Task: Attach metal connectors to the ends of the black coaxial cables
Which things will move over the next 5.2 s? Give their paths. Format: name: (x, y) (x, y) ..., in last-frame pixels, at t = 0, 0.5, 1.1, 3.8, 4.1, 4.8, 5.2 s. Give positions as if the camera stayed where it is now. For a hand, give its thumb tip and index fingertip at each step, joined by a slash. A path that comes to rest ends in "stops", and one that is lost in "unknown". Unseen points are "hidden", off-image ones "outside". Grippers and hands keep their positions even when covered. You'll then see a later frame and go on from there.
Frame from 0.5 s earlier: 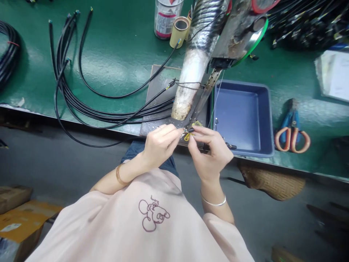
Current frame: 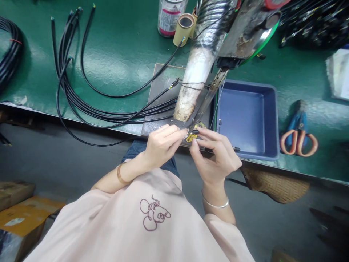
black coaxial cable with connector: (79, 140) (78, 140) (82, 139) (76, 129) stops
black coaxial cable: (114, 97) (114, 97) (114, 97) (97, 117) (103, 121) (94, 120) (92, 120)
small black and metal connector: hidden hidden hidden hidden hidden (259, 128) (311, 167)
thin silver solder wire: (218, 103) (218, 104) (224, 125) (237, 100) (237, 100) (251, 100) (250, 135)
left hand: (184, 135)/(188, 135) (184, 136)/(185, 138) (149, 70)/(148, 75) unknown
right hand: (192, 139)/(193, 144) (192, 139)/(193, 146) (211, 188)/(210, 194) (222, 125)/(224, 126) (221, 123)/(225, 124) (249, 131)/(258, 138) (295, 160)/(309, 174)

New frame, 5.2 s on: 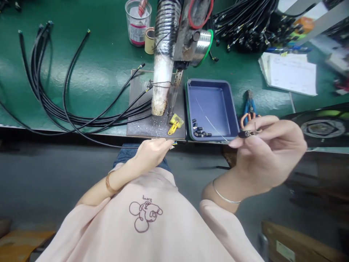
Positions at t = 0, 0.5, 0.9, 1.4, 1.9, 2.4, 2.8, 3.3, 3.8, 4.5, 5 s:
black coaxial cable: (75, 127) (71, 126) (71, 131) (70, 128) (71, 130) (71, 129) (72, 128) (72, 128) (72, 130) (72, 130) (70, 132)
small black and metal connector: (247, 134) (205, 134) (172, 132) (170, 137) (172, 133) (171, 133) (171, 130) (171, 129) (170, 127) (170, 130) (168, 135)
thin silver solder wire: (207, 119) (186, 106) (183, 105) (185, 103) (184, 106) (184, 105) (183, 103) (183, 102) (182, 101) (181, 102) (182, 106)
left hand: (171, 146)/(172, 145) (167, 139)/(167, 140) (167, 140)/(166, 141) (168, 139)/(167, 144) (169, 138)/(164, 141) (165, 138)/(165, 139) (168, 134)/(167, 136) (169, 131)/(167, 134) (168, 128)/(168, 131) (166, 134)/(165, 137) (165, 139)/(164, 141)
right hand: (236, 131)/(248, 140) (206, 136)/(209, 140) (173, 136)/(171, 137) (172, 138)/(170, 140) (175, 137)/(172, 136) (176, 135)/(177, 136) (173, 135)/(174, 138) (172, 133)/(174, 138) (171, 132)/(172, 136) (171, 136)/(170, 141) (178, 136)/(179, 137)

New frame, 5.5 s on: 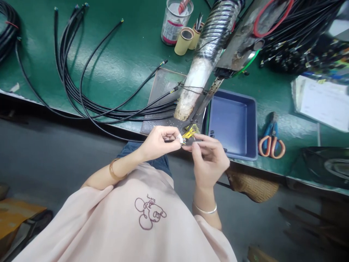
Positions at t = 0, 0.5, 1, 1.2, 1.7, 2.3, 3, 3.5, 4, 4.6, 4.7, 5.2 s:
small black and metal connector: (185, 141) (187, 136) (188, 134) (188, 133) (187, 133) (186, 140) (189, 133) (189, 131) (190, 131) (189, 140) (191, 141) (189, 139)
thin silver solder wire: (209, 115) (209, 113) (210, 111) (210, 111) (209, 110) (209, 113) (210, 111) (208, 111) (210, 110) (216, 109) (208, 114) (208, 120)
left hand: (179, 144)/(177, 146) (179, 139)/(177, 142) (180, 137)/(180, 141) (181, 136)/(182, 140) (180, 136)/(179, 140) (180, 142)/(178, 145) (181, 134)/(182, 138) (183, 133)/(184, 136) (182, 133)/(182, 137) (181, 142)/(182, 142) stops
right hand: (192, 144)/(193, 146) (188, 140)/(188, 143) (190, 138)/(189, 142) (189, 138)/(189, 141) (187, 139)/(188, 145) (187, 141)/(190, 146) (188, 138)/(188, 140) (187, 134)/(188, 136) (187, 138)/(189, 143) (190, 140)/(188, 140) (189, 140)/(187, 141) (213, 147)/(221, 139)

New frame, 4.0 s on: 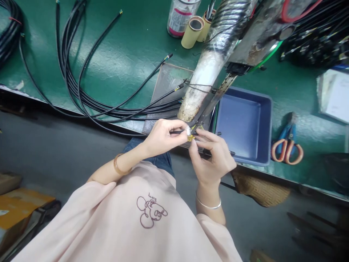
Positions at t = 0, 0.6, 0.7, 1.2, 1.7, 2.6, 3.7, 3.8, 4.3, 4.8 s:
small black and metal connector: (194, 132) (193, 142) (195, 144) (193, 141) (192, 140) (188, 146) (187, 149) (190, 147) (188, 149) (189, 142)
thin silver solder wire: (218, 111) (225, 109) (216, 115) (216, 121) (215, 116) (212, 117) (221, 116) (220, 115) (229, 117) (225, 110)
left hand: (185, 135)/(186, 138) (184, 144)/(185, 144) (183, 144)/(184, 146) (181, 143)/(182, 144) (182, 141)/(183, 143) (181, 146)/(178, 150) (179, 147)/(180, 149) (179, 147)/(181, 149) (178, 149)/(178, 153) (180, 143)/(179, 148)
right hand: (191, 140)/(193, 145) (194, 142)/(192, 142) (193, 142)/(191, 143) (219, 152)/(229, 143) (192, 143)/(192, 146) (189, 149)/(190, 152) (191, 152)/(192, 158) (195, 150)/(197, 154) (214, 151)/(215, 150) (191, 144)/(189, 148)

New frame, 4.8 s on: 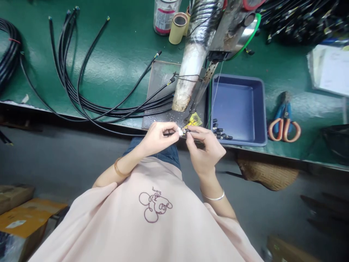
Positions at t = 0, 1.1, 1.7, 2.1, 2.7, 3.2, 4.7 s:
small black and metal connector: (187, 131) (189, 124) stops
left hand: (178, 134)/(178, 139) (181, 125)/(184, 129) (182, 126)/(185, 129) (180, 127)/(182, 130) (183, 124)/(184, 129) stops

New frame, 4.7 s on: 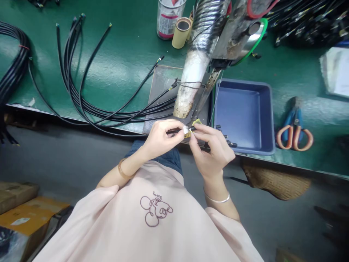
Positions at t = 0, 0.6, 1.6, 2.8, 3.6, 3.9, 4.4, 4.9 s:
small black and metal connector: (191, 129) (189, 133) (189, 133) (189, 141) (189, 133) (191, 129) (191, 127) (189, 130)
thin silver solder wire: (216, 98) (217, 99) (214, 103) (207, 109) (214, 108) (214, 101) stops
left hand: (184, 131)/(185, 135) (187, 137)/(184, 140) (184, 136)/(184, 139) (182, 144)/(185, 147) (185, 135)/(182, 139) (186, 133)/(186, 136) (185, 131)/(184, 133) (184, 134)/(182, 136)
right hand: (191, 133)/(191, 137) (191, 136)/(191, 143) (190, 137)/(190, 144) (190, 140)/(187, 140) (204, 139)/(207, 136) (191, 136)/(191, 140) (192, 133)/(191, 138) (190, 139)/(190, 145)

